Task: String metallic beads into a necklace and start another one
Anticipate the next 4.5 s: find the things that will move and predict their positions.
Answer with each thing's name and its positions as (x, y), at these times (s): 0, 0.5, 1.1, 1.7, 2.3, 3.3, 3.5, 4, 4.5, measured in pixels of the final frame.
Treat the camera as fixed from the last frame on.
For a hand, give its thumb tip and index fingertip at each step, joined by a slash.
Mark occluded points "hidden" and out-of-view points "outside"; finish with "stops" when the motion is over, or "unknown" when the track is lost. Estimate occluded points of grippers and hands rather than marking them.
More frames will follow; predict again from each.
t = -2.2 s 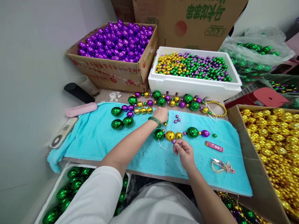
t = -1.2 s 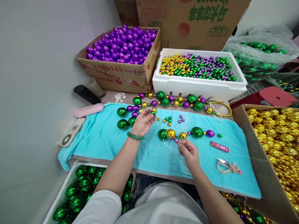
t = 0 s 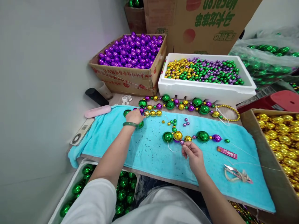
long beading needle: (176, 131) (169, 132) (169, 135) (171, 138) (170, 135) (172, 136) (169, 133) stops
partly strung bead necklace: (188, 139) (188, 139) (188, 139) (188, 139) (178, 138) stops
small green bead: (174, 129) (169, 132) (168, 134) (168, 133) hidden (169, 162) stops
medium purple bead: (145, 116) (150, 115) (152, 117) (162, 127) (172, 145) (173, 159) stops
small gold bead: (163, 122) (163, 122) (163, 122) hidden hidden hidden (157, 114) (153, 114) (158, 121)
left hand: (145, 117)/(140, 114) (150, 117)/(151, 110) (151, 119)/(150, 113) (162, 130)/(160, 121) (169, 128)/(171, 130) (164, 120)/(165, 117) (156, 112)/(156, 111) (153, 113)/(153, 111) (157, 122)/(156, 108)
right hand: (183, 145)/(183, 147) (181, 147)/(181, 149) (181, 149)/(181, 150) (179, 147)/(180, 149) (174, 148)/(173, 142) (175, 145)/(174, 146) stops

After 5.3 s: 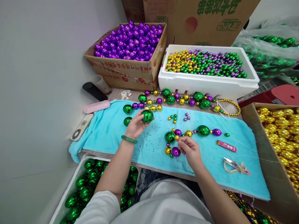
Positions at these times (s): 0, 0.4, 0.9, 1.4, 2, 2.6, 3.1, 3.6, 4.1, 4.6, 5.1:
long beading needle: (169, 125) (165, 130) (164, 129) (164, 130) (167, 134) (168, 134) (169, 136) (171, 137) (177, 141) hidden hidden
partly strung bead necklace: (178, 133) (178, 133) (178, 133) (178, 133) (178, 133) (178, 133) (178, 133) (178, 133) (178, 133) (204, 132) (209, 134)
large green bead: (147, 116) (143, 114) (144, 115) (144, 115) (154, 122) (156, 125) (157, 127) (158, 129) (168, 136) (170, 139) (172, 141)
left hand: (145, 115)/(147, 112) (135, 109)/(148, 111) (136, 109)/(148, 111) (136, 107)/(148, 112) (148, 123)/(155, 114) (149, 127)/(158, 115) (151, 133)/(158, 115) (156, 138)/(161, 120) (168, 133)/(176, 128) (195, 142)/(204, 138) (208, 147)/(221, 136)
right hand: (178, 141)/(178, 142) (177, 144)/(178, 145) (177, 145)/(177, 146) (177, 145)/(177, 146) (177, 144)/(177, 145) (178, 144)/(178, 145) (177, 143)/(178, 145) (179, 142)/(179, 144) (175, 142)/(174, 139) (188, 148)/(185, 140) (189, 148)/(186, 151)

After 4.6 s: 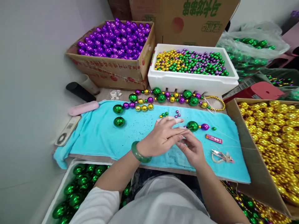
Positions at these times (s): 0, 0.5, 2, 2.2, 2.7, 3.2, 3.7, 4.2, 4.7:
long beading needle: hidden hidden (243, 116) (224, 122) (199, 129) (185, 128) (181, 127) (189, 118) (186, 120)
partly strung bead necklace: (192, 126) (195, 128) (164, 124) stops
small lilac bead: hidden hidden (177, 117) (177, 117) (181, 112) (172, 112) (179, 122) (196, 133) (192, 134)
left hand: (183, 136)/(191, 131) (193, 139)/(204, 128) (153, 121)/(158, 118) (174, 116)/(174, 116) (180, 110)/(181, 109) (171, 111)/(171, 108) (181, 124)/(176, 108) (143, 112)/(143, 109) (140, 113)/(141, 107)
right hand: (177, 143)/(174, 135) (178, 142)/(176, 146) (229, 138)/(228, 136) (218, 136)/(217, 135) (205, 139)/(203, 138) (196, 141)/(194, 142) (191, 141)/(189, 141) (197, 137)/(196, 137) (194, 137)/(193, 138)

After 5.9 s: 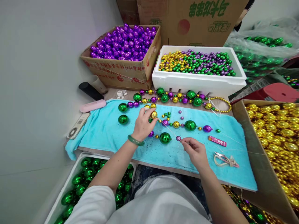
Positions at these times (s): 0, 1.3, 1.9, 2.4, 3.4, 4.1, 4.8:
long beading needle: (168, 129) (171, 130) (171, 129) (174, 132) (178, 120) (174, 121) (176, 123)
small lilac bead: (178, 138) (178, 137) (178, 137) (179, 136) (187, 133) (183, 136) (182, 135)
medium gold bead: (154, 115) (159, 117) (160, 117) (169, 124) (184, 128) (179, 130) (180, 130)
small green bead: hidden hidden hidden hidden (163, 108) (163, 108) (178, 123)
left hand: (156, 118)/(156, 109) (161, 121)/(164, 115) (164, 117)/(158, 108) (172, 130)/(170, 113) (168, 110)/(170, 108) (161, 107)/(164, 104) (178, 125)/(178, 118)
right hand: (182, 142)/(180, 143) (182, 141)/(180, 143) (181, 139)/(179, 140) (180, 139)/(180, 140) (189, 136)/(188, 137) (186, 139)/(185, 140) (182, 137)/(183, 139)

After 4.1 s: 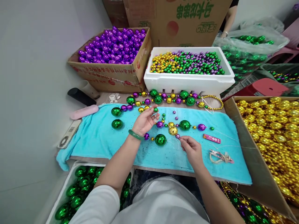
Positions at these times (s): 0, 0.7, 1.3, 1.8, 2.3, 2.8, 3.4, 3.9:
long beading needle: (167, 123) (170, 124) (169, 120) (161, 124) (160, 126) (163, 127) (167, 130) (180, 126)
partly strung bead necklace: (160, 124) (160, 124) (160, 124) (160, 124) (160, 124) (160, 124) (160, 124) (149, 121)
medium gold bead: (173, 131) (174, 130) (175, 129) (168, 132) (167, 133) (169, 133) (170, 133) (177, 143)
small green bead: (156, 110) (171, 124) (171, 122) (162, 126) (162, 128) (164, 127) (165, 127) hidden
medium purple bead: (130, 108) (130, 108) (132, 107) (144, 112) (148, 113) (154, 118) (161, 122) (178, 136)
left hand: (154, 109)/(156, 106) (171, 126)/(171, 119) (134, 111)/(133, 108) (142, 109)/(141, 109) (146, 110)/(144, 110) (156, 120)/(149, 109) (162, 124)/(159, 116) (182, 123)/(185, 124)
right hand: (180, 139)/(179, 140) (177, 138)/(178, 140) (180, 137)/(179, 139) (174, 140)/(174, 142) (175, 140)/(174, 142) (176, 140)/(176, 142) (176, 139)/(176, 137) (184, 138)/(181, 133)

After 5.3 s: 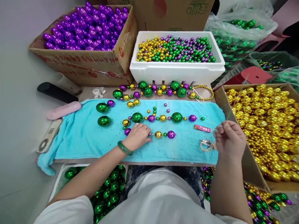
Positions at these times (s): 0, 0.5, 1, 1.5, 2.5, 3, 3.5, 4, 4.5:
long beading needle: hidden (175, 104) (166, 120) (164, 122) (170, 118) (157, 126) (156, 126) (165, 132) (179, 107)
small gold bead: (149, 113) (149, 109) (150, 104) (149, 105) (177, 127) (166, 135) (165, 135) (167, 133) (188, 126)
large green bead: (104, 121) (104, 121) (104, 121) (104, 121) (106, 114) (131, 111) (132, 111) (158, 127) (184, 118)
left hand: (151, 137)/(149, 135) (157, 116)/(155, 116) (148, 102)/(151, 103) (147, 103)/(149, 104) (114, 116)/(108, 110) (127, 107)/(135, 106) (129, 109)/(136, 107) (162, 133)/(158, 118) (147, 105)/(149, 105)
right hand: (223, 124)/(224, 125) (183, 127)/(183, 129) (176, 132)/(175, 133) (174, 132)/(173, 134) (178, 130)/(178, 131) (169, 137)/(168, 139) (169, 137)/(168, 139) (168, 134)/(169, 136) (189, 128)/(188, 130)

